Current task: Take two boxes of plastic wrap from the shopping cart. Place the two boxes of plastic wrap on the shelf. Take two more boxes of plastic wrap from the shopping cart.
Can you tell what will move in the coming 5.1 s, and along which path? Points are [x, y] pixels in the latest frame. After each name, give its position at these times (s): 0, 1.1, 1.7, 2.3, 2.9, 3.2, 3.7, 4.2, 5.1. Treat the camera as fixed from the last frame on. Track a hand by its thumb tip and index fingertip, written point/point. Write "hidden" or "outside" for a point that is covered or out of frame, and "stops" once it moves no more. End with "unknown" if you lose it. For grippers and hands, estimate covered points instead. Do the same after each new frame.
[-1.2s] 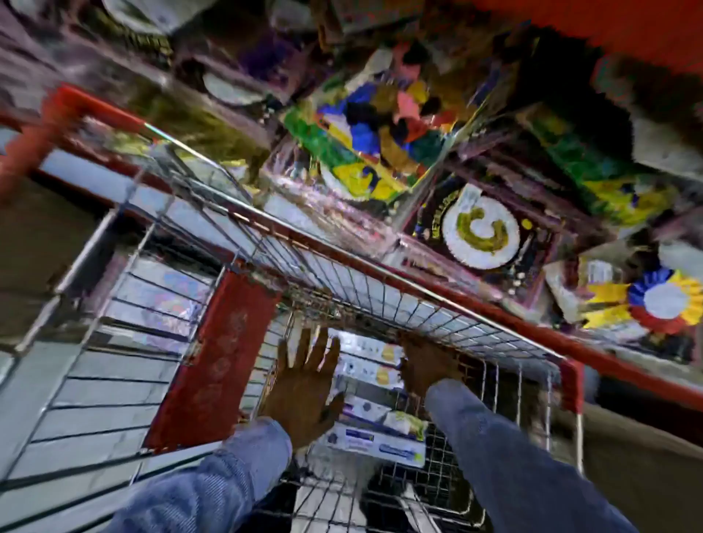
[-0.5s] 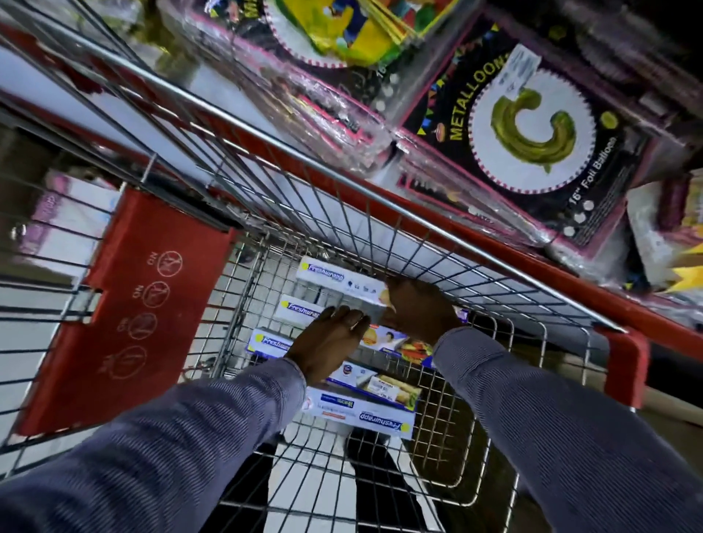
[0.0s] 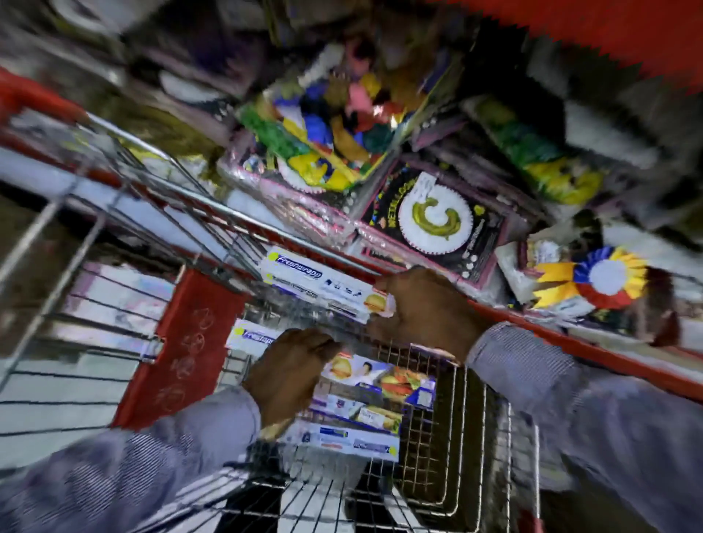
white and blue Freshwrapp box: [362, 301] outside outside outside stops
white Freshwrapp box with burger picture: [332, 366] outside outside outside outside outside outside stops
white and blue Freshwrapp box: [333, 408] [333, 408] [333, 408] [333, 408] [333, 408] [333, 408] [333, 408] [333, 408] [340, 381]
left hand: [294, 398]/[331, 351] outside outside outside outside outside [482, 40]/outside [303, 399]/[292, 338] [293, 443]/[307, 429]
right hand: [362, 324]/[373, 295] outside outside outside outside outside outside [366, 406]/[368, 348] [346, 393]/[346, 367]

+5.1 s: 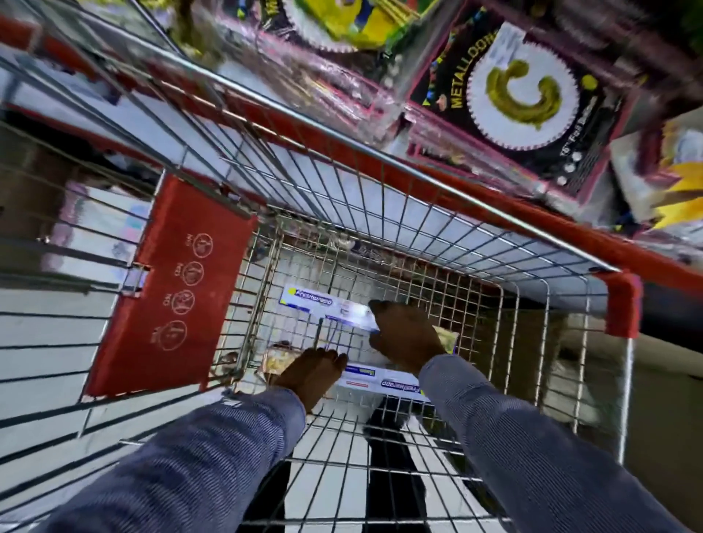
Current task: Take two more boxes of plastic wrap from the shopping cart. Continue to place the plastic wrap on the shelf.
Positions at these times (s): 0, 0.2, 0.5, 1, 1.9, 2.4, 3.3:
white and blue Freshwrapp box: [368, 319] [371, 298] [423, 167] hidden hidden hidden hidden
white and blue Freshwrapp box: [346, 376] [348, 369] [350, 341] hidden hidden hidden hidden
left hand: [315, 382]/[329, 368] [325, 365]/[343, 338] [322, 366]/[344, 300] unknown
right hand: [375, 332]/[374, 304] [369, 315]/[375, 280] [417, 230]/[427, 149] unknown

